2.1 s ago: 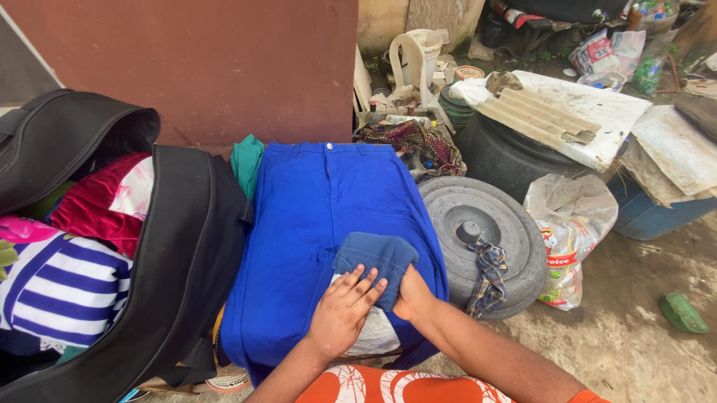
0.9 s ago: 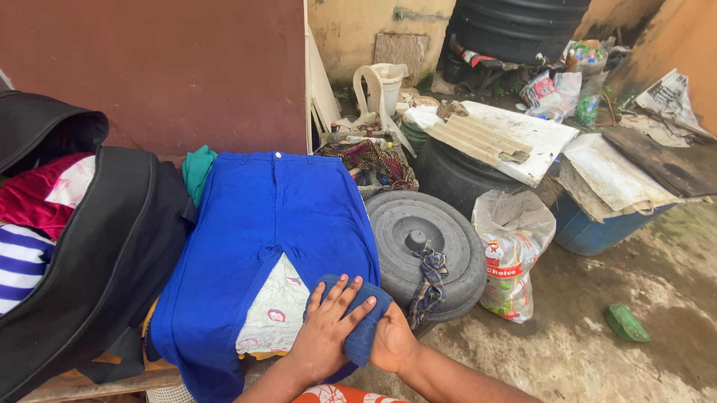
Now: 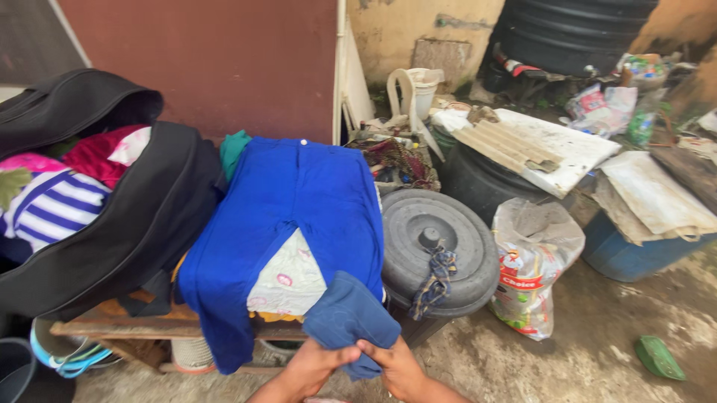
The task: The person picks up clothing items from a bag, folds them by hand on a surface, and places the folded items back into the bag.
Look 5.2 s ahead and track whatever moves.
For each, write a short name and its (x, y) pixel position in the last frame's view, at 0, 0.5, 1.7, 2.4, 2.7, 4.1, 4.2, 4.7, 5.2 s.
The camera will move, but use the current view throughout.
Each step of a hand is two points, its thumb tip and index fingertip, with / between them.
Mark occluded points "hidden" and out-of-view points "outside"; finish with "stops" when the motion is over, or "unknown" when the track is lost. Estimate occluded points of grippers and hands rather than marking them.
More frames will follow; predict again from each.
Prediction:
folded grey-blue garment: (352, 319) (284, 309) (63, 139) (123, 135) (121, 131) (91, 117) stops
left hand: (353, 351)/(352, 316) (273, 303)/(287, 297) (50, 138)/(71, 133) (99, 123)/(91, 114) (120, 127)/(110, 116) (227, 233)/(226, 215) (226, 234)/(218, 217) (227, 226)/(222, 227) (215, 235)/(224, 222)
right hand: (363, 343)/(361, 317) (323, 343)/(325, 330) (98, 263)/(79, 242) (119, 284)/(120, 274) (140, 297)/(140, 287) (376, 251)/(395, 230) (382, 251)/(401, 239) (386, 243)/(385, 241) (393, 233)/(390, 229)

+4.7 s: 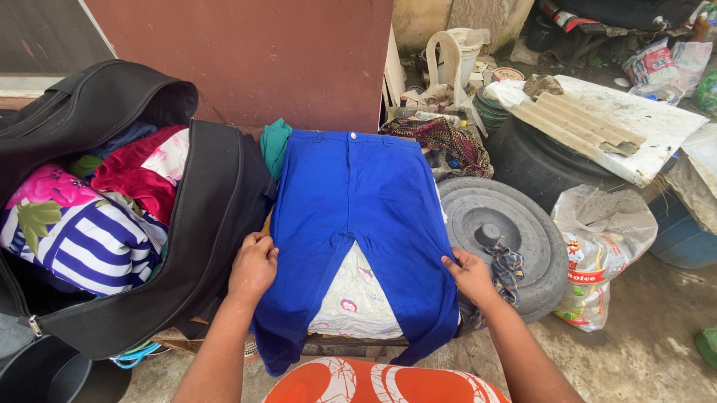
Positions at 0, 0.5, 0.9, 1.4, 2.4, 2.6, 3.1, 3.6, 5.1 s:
royal blue trousers: (352, 218) (349, 229) (349, 229) (349, 229) (353, 234) (357, 242) (349, 272) (350, 286) (340, 327)
left hand: (276, 248)/(271, 249) (266, 261)/(273, 245) (282, 246)/(304, 250) (312, 257)/(321, 260) (293, 232)/(289, 221) (303, 278)/(313, 267) (270, 260)/(288, 242) (295, 235)/(270, 211) (229, 294)/(218, 280)
right hand: (444, 256)/(442, 252) (458, 251)/(452, 244) (430, 261)/(416, 251) (423, 268)/(426, 291) (436, 237)/(434, 230) (431, 283)/(411, 277) (438, 266)/(428, 256) (417, 256)/(423, 228) (467, 288)/(481, 283)

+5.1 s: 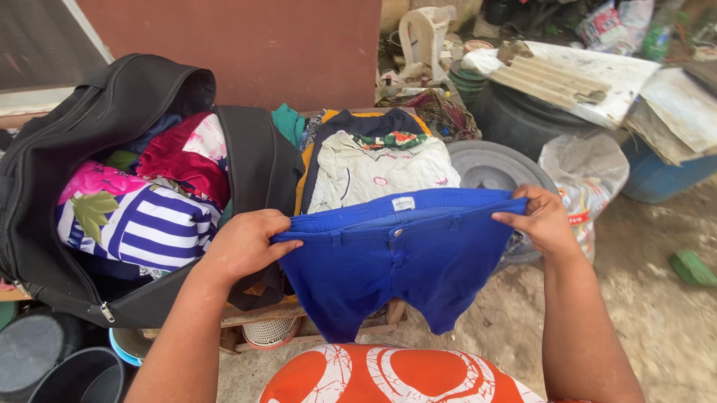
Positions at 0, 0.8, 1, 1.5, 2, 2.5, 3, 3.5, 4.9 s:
royal blue trousers: (398, 263) (415, 317) (439, 331) (463, 340) (455, 339) (446, 318) (426, 271) (402, 297) (449, 360)
left hand: (299, 245)/(286, 235) (296, 282)/(282, 280) (320, 308)/(306, 304) (344, 315)/(331, 290) (343, 319)/(332, 297) (324, 243)/(311, 229) (403, 273)/(392, 240) (409, 315)/(404, 294) (406, 363)/(403, 365)
right hand: (496, 219)/(508, 211) (541, 263)/(557, 257) (561, 272)/(577, 262) (554, 255)/(554, 228) (546, 258)/(542, 234) (533, 224)/(535, 205) (452, 259)/(462, 247) (420, 288)/(421, 270) (474, 335)/(464, 310)

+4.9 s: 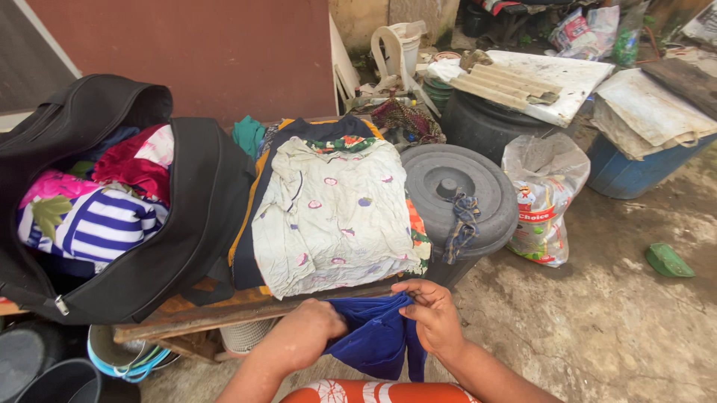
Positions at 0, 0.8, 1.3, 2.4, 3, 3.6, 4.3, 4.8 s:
royal blue trousers: (375, 334) (324, 340) (316, 317) (383, 290) (528, 249) (571, 212) (272, 78) (193, 168)
left hand: (336, 338)/(336, 341) (297, 334)/(289, 327) (293, 292)/(251, 227) (387, 260)/(398, 263) (519, 198)/(521, 186) (540, 156)/(547, 143) (166, 23)/(194, 12) (47, 166)/(45, 163)
right hand: (405, 314)/(396, 290) (398, 293)/(404, 268) (398, 272)/(405, 255) (443, 295)/(461, 265) (444, 335)/(497, 296) (540, 327)/(545, 325) (461, 206)/(458, 186) (326, 244)/(319, 219)

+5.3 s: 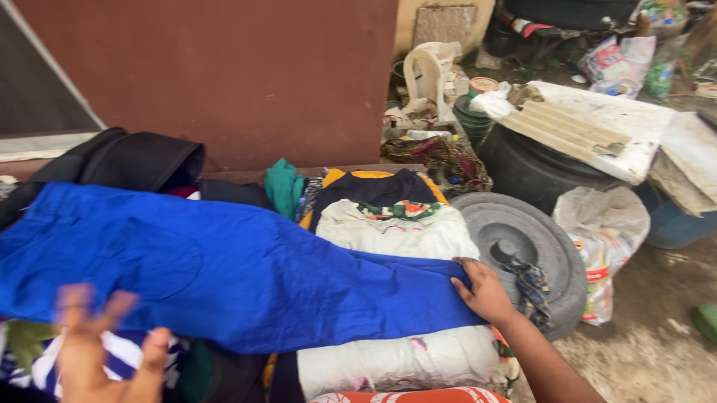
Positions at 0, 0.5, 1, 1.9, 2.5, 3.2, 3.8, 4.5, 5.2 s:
royal blue trousers: (235, 274) (309, 266) (309, 263) (292, 262) (292, 262) (301, 277) (315, 275) (398, 277) (353, 267)
left hand: (162, 337)/(119, 307) (389, 253)/(385, 239) (369, 256)/(362, 226) (377, 284)/(353, 252) (392, 282)/(374, 248) (448, 316)/(441, 280) (446, 315)/(439, 279) (509, 300)/(508, 259) (512, 321)/(498, 281)
right hand: (452, 279)/(454, 260) (479, 265)/(481, 268) (470, 267)/(475, 266) (435, 289)/(428, 253) (460, 294)/(459, 263) (500, 288)/(477, 292) (504, 274)/(494, 265) (558, 275)/(541, 252) (533, 266)/(518, 261)

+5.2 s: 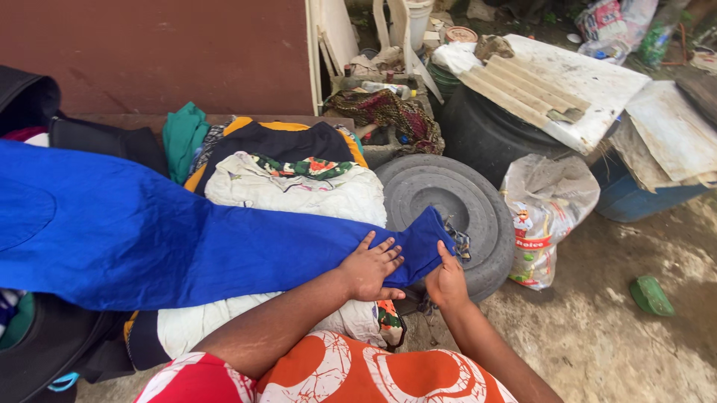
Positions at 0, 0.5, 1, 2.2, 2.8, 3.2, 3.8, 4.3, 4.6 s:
royal blue trousers: (157, 241) (126, 242) (120, 241) (134, 249) (131, 244) (116, 248) (110, 245) (101, 245) (98, 239)
left hand: (402, 298)/(400, 257) (340, 293)/(337, 251) (341, 316)/(348, 273) (365, 311)/(357, 256) (343, 274)/(346, 247) (343, 297)/(350, 280) (316, 287)/(281, 259) (347, 311)/(338, 262) (350, 323)/(337, 261)
right hand: (440, 242)/(427, 236) (352, 265)/(358, 249) (357, 266)/(346, 238) (397, 239)/(394, 246) (374, 235)/(370, 204) (371, 263)/(360, 252) (339, 249)/(347, 240) (334, 249)/(334, 236) (339, 250)/(335, 222)

